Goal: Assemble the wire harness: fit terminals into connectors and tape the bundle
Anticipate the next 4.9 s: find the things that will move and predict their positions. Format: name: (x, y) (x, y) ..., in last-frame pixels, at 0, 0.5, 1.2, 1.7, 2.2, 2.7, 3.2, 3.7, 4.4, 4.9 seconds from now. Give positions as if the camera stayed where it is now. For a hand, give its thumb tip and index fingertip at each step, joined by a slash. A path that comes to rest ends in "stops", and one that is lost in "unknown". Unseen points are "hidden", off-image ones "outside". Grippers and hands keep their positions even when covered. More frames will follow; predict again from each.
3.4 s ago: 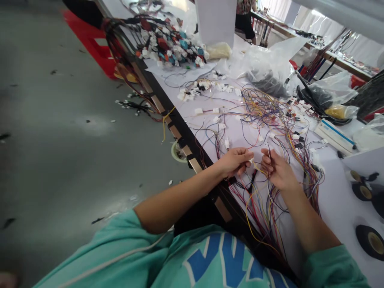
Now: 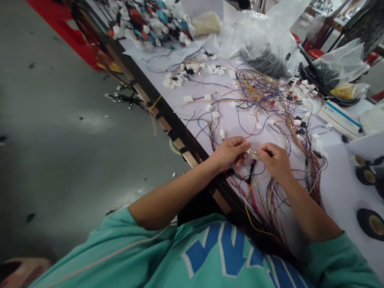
bunch of thin coloured harness wires: (272, 187) (271, 189) (270, 191) (269, 192) (257, 169) (253, 179) (281, 200) (289, 192) (281, 194) (284, 189)
small white plastic connector: (249, 151) (248, 151) (250, 154) (250, 155) (239, 138) (225, 126) hidden hidden hidden hidden
left hand: (253, 144)/(246, 149) (252, 143)/(245, 150) (251, 148)/(246, 154) (252, 148)/(246, 154) (240, 127)/(235, 136) (221, 118)/(224, 125) (230, 137)/(225, 145) (234, 249)/(241, 224) (244, 252)/(243, 251) (208, 284)/(218, 257)
right hand: (259, 152)/(259, 158) (259, 155)/(261, 161) (254, 156)/(255, 163) (253, 156)/(255, 162) (248, 157)/(241, 153) (245, 169)/(249, 164) (286, 158)/(289, 165) (312, 166)/(315, 171) (289, 169)/(293, 170) (297, 164)/(300, 167)

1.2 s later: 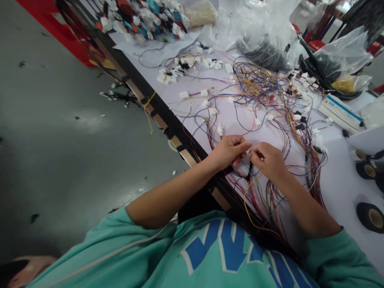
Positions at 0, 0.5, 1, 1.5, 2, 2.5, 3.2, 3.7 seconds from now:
bunch of thin coloured harness wires: (270, 187) (269, 189) (256, 165) (252, 176) (281, 197) (289, 188) (281, 190) (284, 185)
small white plastic connector: (249, 150) (249, 151) (237, 134) (222, 122) hidden hidden hidden hidden
left hand: (250, 145)/(245, 151) (251, 144)/(245, 151) (239, 122)/(234, 132) (218, 113)/(221, 121) (227, 133)/(223, 141) (235, 244)/(241, 219) (245, 246)/(244, 246) (208, 281)/(218, 254)
right hand: (254, 153)/(254, 160) (253, 153)/(254, 159) (247, 154)/(240, 149) (244, 166)/(248, 161) (286, 154)/(289, 161) (313, 162)/(316, 167) (289, 165)/(294, 167) (297, 160)/(301, 163)

